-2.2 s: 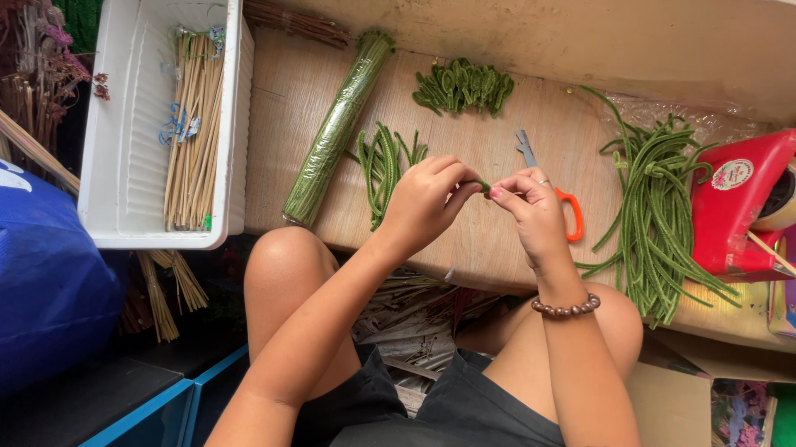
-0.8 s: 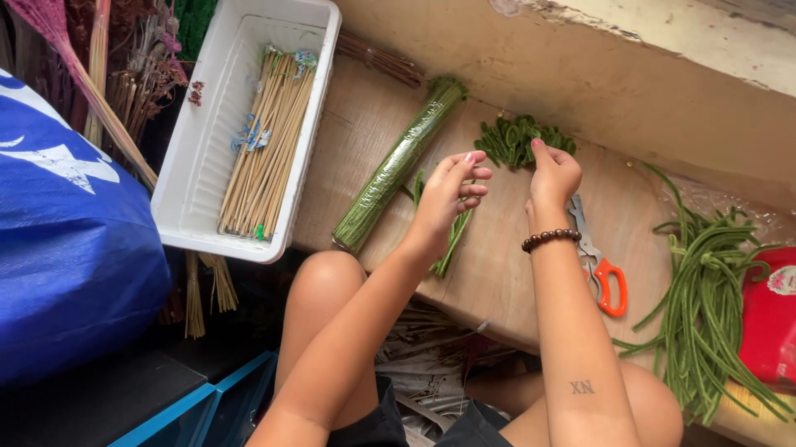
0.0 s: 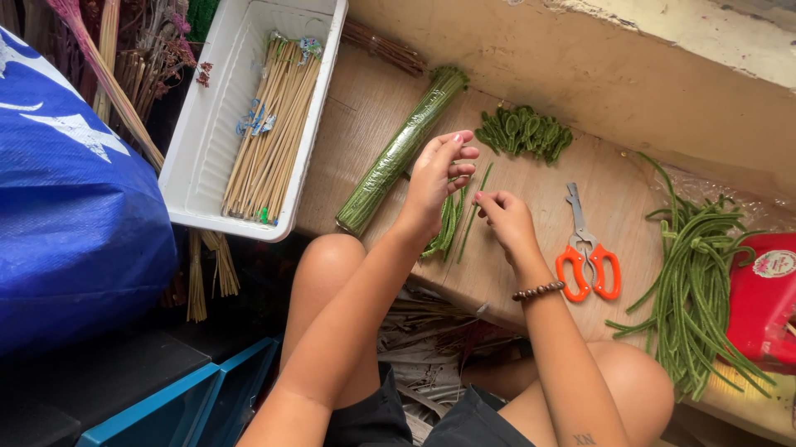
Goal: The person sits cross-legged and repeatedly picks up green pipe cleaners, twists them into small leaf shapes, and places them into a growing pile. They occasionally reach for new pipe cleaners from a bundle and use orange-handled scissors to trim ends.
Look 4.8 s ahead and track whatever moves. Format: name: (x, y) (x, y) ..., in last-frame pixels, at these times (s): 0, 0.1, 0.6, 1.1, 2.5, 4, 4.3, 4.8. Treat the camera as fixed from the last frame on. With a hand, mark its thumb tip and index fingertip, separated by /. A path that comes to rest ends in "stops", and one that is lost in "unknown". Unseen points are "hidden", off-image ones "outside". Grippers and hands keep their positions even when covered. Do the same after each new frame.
short green pipe cleaner: (474, 212) (483, 220) (504, 219) (512, 217) (644, 241) (535, 218) (507, 247) (536, 220)
left hand: (459, 137)/(469, 135) (473, 152)/(476, 147) (513, 198)/(518, 202) (515, 207)/(519, 205) (520, 276)/(507, 289) (526, 219)/(528, 221) (528, 215)/(534, 215) (528, 223)/(536, 216)
right hand: (477, 191)/(476, 202) (488, 198)/(483, 209) (497, 267)/(499, 257) (518, 241)/(503, 243) (715, 234)/(703, 238) (545, 227)/(540, 223) (540, 225)/(534, 219) (547, 230)/(547, 216)

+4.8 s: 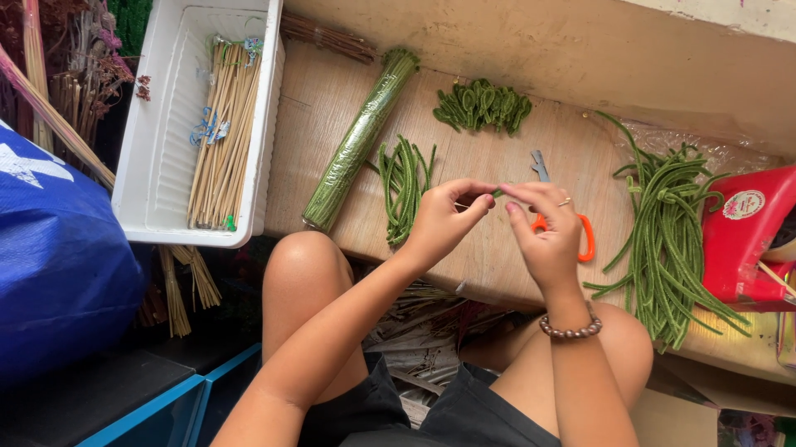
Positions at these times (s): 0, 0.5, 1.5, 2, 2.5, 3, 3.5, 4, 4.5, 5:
short green pipe cleaner: (496, 192) (503, 205) (502, 199) (498, 205) (509, 172) (497, 168) (508, 202) (500, 207) (506, 209) (499, 203)
left hand: (489, 197)/(497, 189) (496, 202)/(501, 203) (488, 197)/(486, 201) (477, 186)/(475, 206) (492, 205)/(493, 203) (490, 207)/(493, 215) (495, 219)/(491, 227) (487, 201)/(483, 205) (491, 207)/(489, 207) (485, 204)/(482, 207)
right hand: (508, 201)/(504, 187) (509, 206)/(509, 203) (513, 201)/(514, 198) (506, 207)/(506, 210) (501, 212)/(503, 213) (502, 208)/(498, 211) (508, 201)/(497, 196) (510, 211)/(508, 200) (502, 211)/(504, 211) (512, 209)/(508, 201)

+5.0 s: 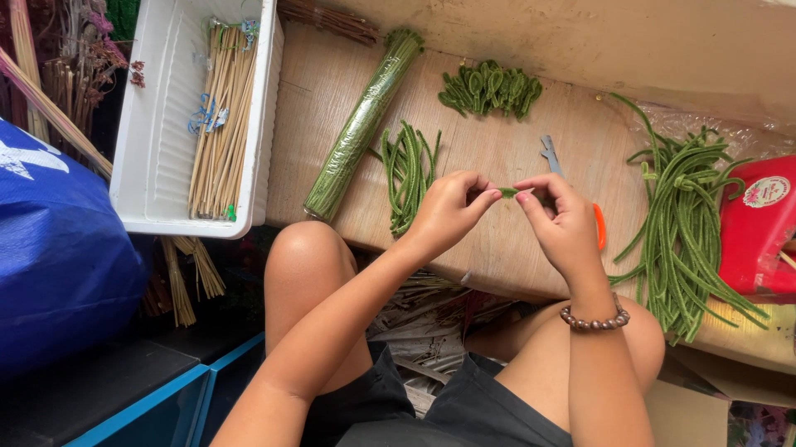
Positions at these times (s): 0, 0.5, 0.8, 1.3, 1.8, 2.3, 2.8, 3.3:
left hand: (493, 193)/(489, 195) (494, 185)/(492, 187) (496, 186)/(492, 187) (500, 189)/(499, 190) (503, 200)/(502, 201) (489, 208)/(487, 214) (498, 192)/(490, 194) (516, 193)/(511, 195)
right hand: (521, 198)/(517, 190) (520, 191)/(517, 186) (518, 193)/(520, 189) (507, 199)/(519, 191) (506, 205)/(514, 193) (509, 209)/(516, 200) (511, 199)/(515, 197) (526, 186)/(532, 181)

